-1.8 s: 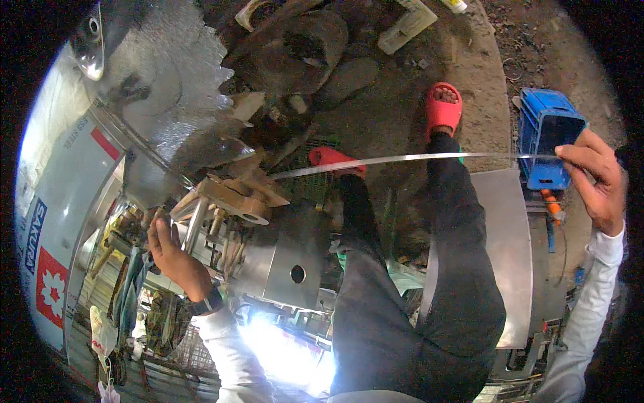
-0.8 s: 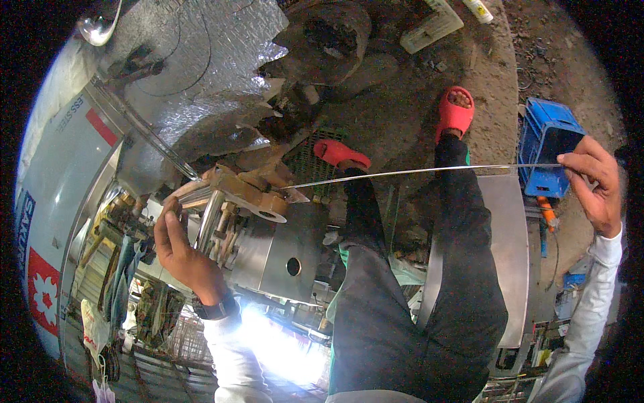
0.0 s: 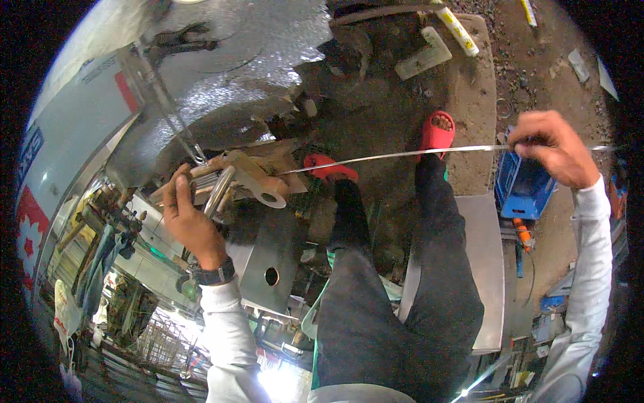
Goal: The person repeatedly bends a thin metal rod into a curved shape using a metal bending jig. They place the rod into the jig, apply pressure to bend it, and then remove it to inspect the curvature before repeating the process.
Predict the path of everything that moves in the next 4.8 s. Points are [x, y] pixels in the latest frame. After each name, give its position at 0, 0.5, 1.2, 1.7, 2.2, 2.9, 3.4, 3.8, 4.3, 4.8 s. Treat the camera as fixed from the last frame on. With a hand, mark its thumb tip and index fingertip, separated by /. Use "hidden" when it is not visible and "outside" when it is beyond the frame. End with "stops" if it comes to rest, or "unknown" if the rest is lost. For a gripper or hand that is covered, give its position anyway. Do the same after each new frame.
thin shiny metal strip: [433, 151] [414, 129] [315, 113] [323, 105] [338, 85] [334, 81] [334, 90] [315, 102] [261, 149] [273, 142]
small rusty jig clamp handle: hidden [236, 194] [236, 194] [236, 194] [236, 194] [236, 194] [236, 194] [236, 194] [235, 191] [258, 169]
left hand: [178, 177]/[186, 167] [182, 221]/[195, 196] [245, 177]/[220, 181] [236, 173]/[209, 181] [226, 170]/[201, 182] [226, 168]/[201, 180] [228, 169]/[202, 180] [225, 172]/[195, 186] [227, 171]/[190, 182] [235, 168]/[197, 177]
right hand: [524, 145]/[517, 135] [527, 156]/[521, 146] [404, 133]/[396, 121] [395, 126]/[391, 115] [493, 101]/[483, 92] [495, 112]/[495, 110] [497, 114]/[489, 108] [438, 126]/[441, 120] [243, 194]/[240, 181] [256, 162]/[293, 166]

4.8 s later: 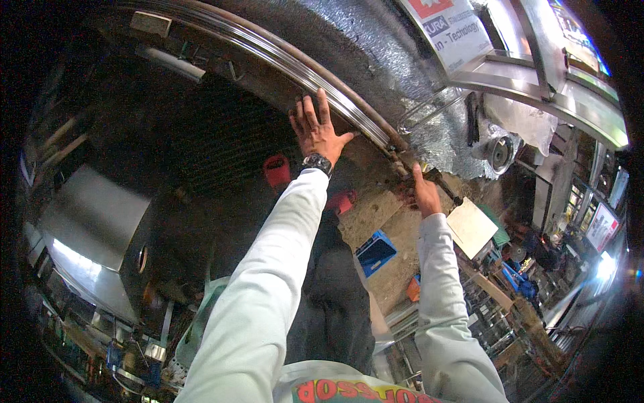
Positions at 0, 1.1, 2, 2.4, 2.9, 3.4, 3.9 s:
thin shiny metal strip: [385, 154] [384, 154] [388, 168] [388, 168] [388, 168] [388, 168] [361, 163]
bending jig lever with round head: [443, 183] [443, 183] [445, 195] [423, 208] [397, 207] stops
left hand: [354, 134]/[321, 89] [350, 128]/[319, 84] [326, 109]/[335, 70] [338, 112]/[343, 70] [356, 128]/[352, 83] [361, 130]/[367, 92] [309, 127]/[317, 125]
right hand: [411, 169]/[410, 187] [424, 163]/[423, 170] [463, 194]/[446, 194] [447, 232]/[434, 235] [421, 239]/[411, 236] [422, 235]/[413, 222] [409, 229]/[398, 214]

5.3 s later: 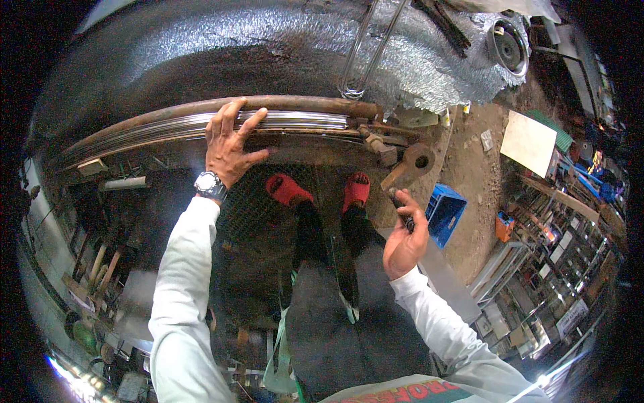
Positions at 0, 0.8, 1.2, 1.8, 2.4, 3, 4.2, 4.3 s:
thin shiny metal strip: [372, 137] [352, 153] [358, 153] [307, 159] [349, 158] [367, 161] [548, 225] [548, 226]
bending jig lever with round head: [397, 179] [418, 182] [412, 187] [417, 148] [436, 173] [435, 135] stops
left hand: [265, 153]/[265, 109] [265, 161]/[265, 154] [266, 160]/[266, 153] [260, 164]/[260, 154] [257, 165]/[257, 156] [314, 161]/[314, 153] [521, 223]/[533, 194] [516, 226]/[523, 202]
right hand: [418, 211]/[401, 212] [451, 193]/[430, 203] [407, 208]/[414, 198] [369, 148]/[374, 141] [452, 183]/[448, 201] [449, 156]/[453, 146] [576, 233]/[570, 233] [578, 230]/[571, 229]

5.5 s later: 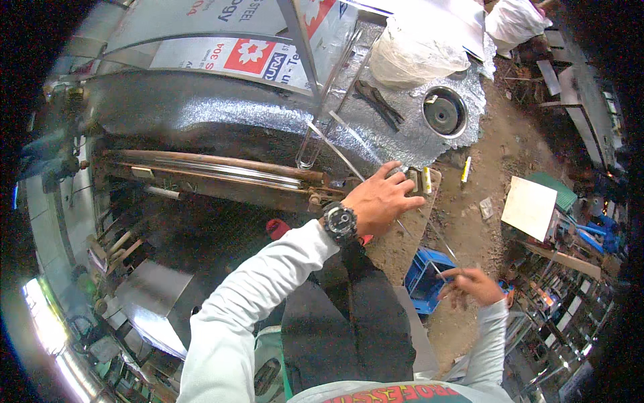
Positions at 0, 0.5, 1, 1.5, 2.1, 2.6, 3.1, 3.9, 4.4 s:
thin shiny metal strip: [402, 217] [363, 189] [313, 138] [329, 128] stops
flat rectangular tan block: [142, 172] [142, 172] [142, 172] [142, 172] [142, 172] [156, 168] [138, 175] [220, 197] [220, 191]
left hand: [397, 211]/[422, 199] [264, 251]/[266, 225] [219, 247]/[215, 231] [217, 202]/[217, 193] [193, 203]/[192, 203] [166, 172]/[141, 160] [137, 179]/[130, 173] [206, 195]/[200, 184] [207, 191]/[208, 191]
right hand: [463, 272]/[447, 278] [369, 241]/[345, 244] [325, 188]/[310, 188] [320, 173]/[323, 168] [304, 178]/[299, 171] [317, 187]/[305, 175] [300, 178]/[302, 171] [248, 202]/[252, 208] [244, 192]/[255, 202]

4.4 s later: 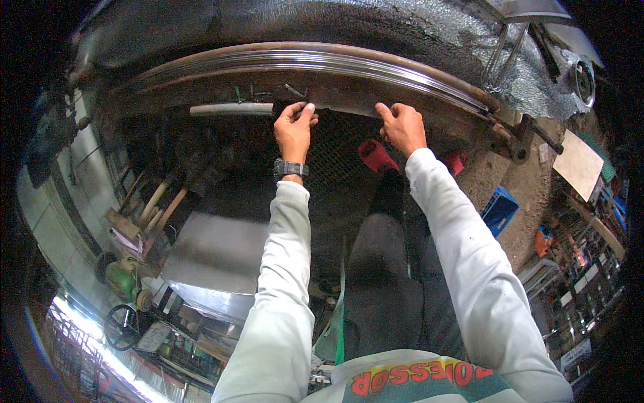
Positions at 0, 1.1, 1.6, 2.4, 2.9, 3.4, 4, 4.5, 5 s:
thin shiny metal strip: hidden hidden hidden [312, 66] [383, 103] [486, 181] [539, 166] [531, 167] [523, 155]
left hand: [311, 103]/[308, 103] [319, 97]/[303, 99] [328, 117]/[328, 121] [337, 131]/[337, 132] [304, 127]/[322, 119] [498, 175]/[500, 173] [533, 153]/[533, 156] [501, 166]/[500, 167] [483, 158]/[482, 158]
right hand: [379, 105]/[387, 120] [380, 106]/[387, 114] [406, 84]/[414, 78] [422, 80]/[417, 71] [480, 145]/[486, 145] [549, 231]/[549, 222] [566, 191]/[564, 188] [550, 175]/[547, 174] [545, 166]/[543, 169]

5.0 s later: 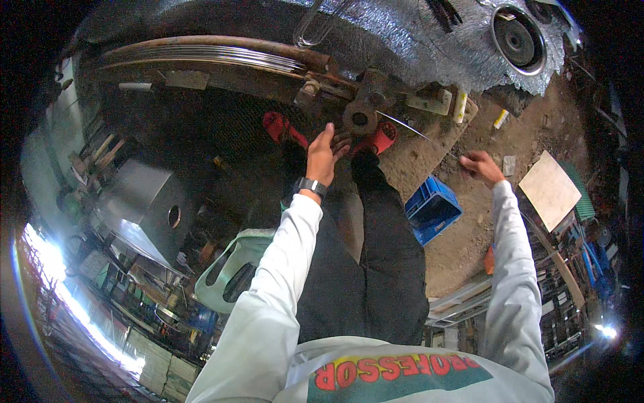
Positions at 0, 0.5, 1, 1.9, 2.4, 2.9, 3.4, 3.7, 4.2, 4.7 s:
thin shiny metal strip: [428, 138] [396, 118] [376, 105] [341, 85] [334, 84] [327, 82] [337, 83] [340, 84] [297, 84] [296, 84]
small rusty jig clamp handle: [307, 94] [310, 96] [312, 93] [312, 93] [312, 93] [312, 93] [312, 93] [312, 93] [318, 94] [340, 95]
left hand: [328, 126]/[338, 128] [313, 112]/[295, 106] [324, 99]/[283, 76] [267, 67]/[227, 59] [256, 64]/[219, 58] [252, 65]/[219, 59] [255, 66]/[224, 59] [260, 63]/[225, 55] [256, 64]/[213, 48] [256, 66]/[225, 49]
right hand: [458, 156]/[460, 162] [411, 127]/[417, 128] [443, 148]/[445, 146] [428, 131]/[429, 124] [419, 126]/[421, 120] [412, 128]/[412, 115] [427, 126]/[426, 119] [430, 127]/[432, 119] [323, 105]/[345, 91] [351, 85]/[356, 115]

